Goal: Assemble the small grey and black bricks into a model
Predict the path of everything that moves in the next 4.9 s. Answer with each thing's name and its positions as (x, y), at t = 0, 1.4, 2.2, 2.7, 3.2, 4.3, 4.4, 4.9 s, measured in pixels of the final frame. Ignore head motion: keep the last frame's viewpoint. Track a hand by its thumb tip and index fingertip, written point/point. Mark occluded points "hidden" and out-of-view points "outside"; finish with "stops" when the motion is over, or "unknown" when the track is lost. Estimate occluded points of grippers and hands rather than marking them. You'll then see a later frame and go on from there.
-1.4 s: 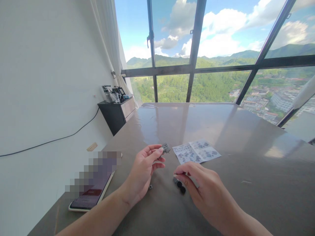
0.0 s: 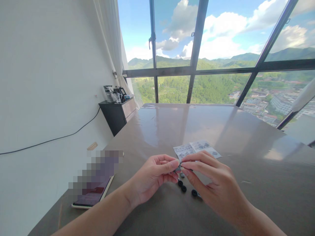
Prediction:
grey brick model: (178, 168) (178, 168) (177, 168) (157, 142) (165, 149) (168, 152) (168, 152) (177, 165)
left hand: (180, 161)/(180, 166) (178, 158)/(178, 168) (178, 158)/(177, 168) (154, 141)/(154, 142) (164, 147)/(162, 148) (167, 149)/(165, 150) (167, 149)/(166, 150) (182, 167)/(178, 161)
right hand: (188, 169)/(181, 171) (184, 172)/(176, 167) (184, 171)/(176, 168) (157, 200)/(150, 190) (155, 201)/(157, 209) (173, 202)/(166, 209) (178, 184)/(173, 192) (185, 164)/(182, 167)

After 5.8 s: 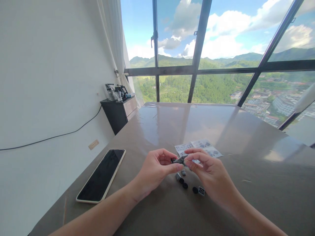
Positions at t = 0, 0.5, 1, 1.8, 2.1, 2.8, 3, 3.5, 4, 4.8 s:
grey brick model: (180, 161) (180, 164) (180, 162) (183, 162) (183, 162) (182, 157) (173, 151) (172, 153) (173, 154) (181, 160)
small grey brick: (184, 173) (184, 173) (184, 173) (184, 173) (184, 173) (184, 173) (184, 173) (184, 173) (190, 158) (189, 157)
left hand: (186, 167)/(178, 160) (189, 172)/(180, 163) (188, 168)/(180, 161) (190, 169)/(182, 161) (188, 168)/(181, 160) (182, 159)/(177, 150) (173, 152)/(171, 147) (171, 151)/(170, 149) (174, 152)/(172, 149) (186, 169)/(183, 157)
right hand: (186, 159)/(185, 164) (188, 161)/(192, 161) (187, 158)/(184, 156) (189, 157)/(183, 157) (189, 157)/(183, 156) (204, 144)/(193, 146) (197, 156)/(198, 159) (188, 173)/(184, 177) (190, 161)/(187, 160) (189, 157)/(189, 161)

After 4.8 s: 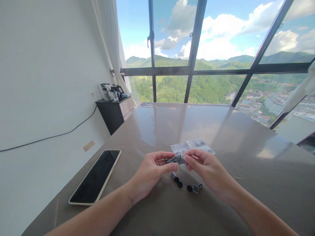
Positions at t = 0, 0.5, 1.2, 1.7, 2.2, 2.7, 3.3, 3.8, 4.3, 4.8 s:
grey brick model: (175, 159) (173, 159) (171, 160) (172, 160) (173, 162) (175, 163) (167, 150) (167, 153) (174, 158) (174, 159)
narrow grey plate: (200, 186) (200, 186) (200, 186) (200, 186) (200, 186) (200, 186) (201, 188) (192, 158) (181, 157) hidden
left hand: (180, 167)/(177, 156) (180, 165)/(175, 157) (179, 166)/(173, 158) (180, 167)/(174, 158) (181, 169)/(177, 158) (181, 172)/(178, 158) (169, 152)/(165, 148) (171, 156)/(167, 151) (179, 163)/(173, 157) (178, 162)/(175, 158)
right hand: (183, 156)/(183, 160) (184, 157)/(181, 161) (177, 162)/(179, 160) (180, 159)/(179, 158) (180, 163)/(180, 158) (183, 164)/(178, 159) (203, 188)/(198, 187) (194, 158)/(194, 162) (186, 161)/(182, 161) (188, 160)/(180, 162)

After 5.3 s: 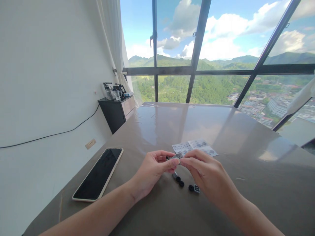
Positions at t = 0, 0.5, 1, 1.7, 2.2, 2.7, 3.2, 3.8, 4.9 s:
grey brick model: (176, 158) (181, 159) (182, 159) (181, 162) (168, 146) (170, 150) (178, 159) stops
square grey plate: (197, 189) (197, 189) (197, 189) (197, 189) (196, 190) (189, 168) (187, 154) (182, 155) hidden
left hand: (180, 160)/(176, 157) (182, 163)/(181, 159) (183, 165)/(181, 158) (187, 171)/(183, 163) (168, 149)/(163, 146) (170, 152)/(166, 149) (180, 162)/(175, 158) (178, 159)/(173, 155) (182, 166)/(177, 158)
right hand: (188, 161)/(180, 166) (182, 162)/(186, 160) (185, 164)/(185, 151) (184, 161)/(186, 155) (199, 195)/(199, 192) (192, 170)/(189, 171) (191, 157)/(186, 158) (184, 161)/(182, 161) (183, 162)/(184, 161)

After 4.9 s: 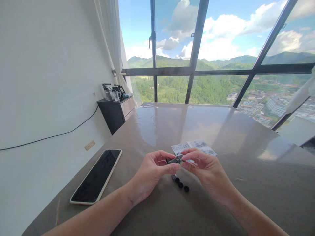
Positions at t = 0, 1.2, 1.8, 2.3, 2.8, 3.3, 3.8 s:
grey brick model: (176, 160) (169, 151) (176, 158) (176, 159) (176, 157) (175, 158) (175, 154)
light grey sloped brick: (174, 177) (175, 172) (182, 162) (184, 161) (183, 157) (182, 156) hidden
left hand: (181, 167)/(176, 159) (173, 154)/(167, 150) (182, 167)/(175, 158) (182, 169)/(176, 162) (182, 165)/(175, 157) (183, 167)/(173, 161) (178, 159)/(170, 151)
right hand: (182, 163)/(184, 162) (177, 171)/(177, 173) (184, 160)/(187, 158) (186, 160)/(187, 162) (185, 157)/(185, 154) (185, 161)/(182, 158) (188, 167)/(185, 166)

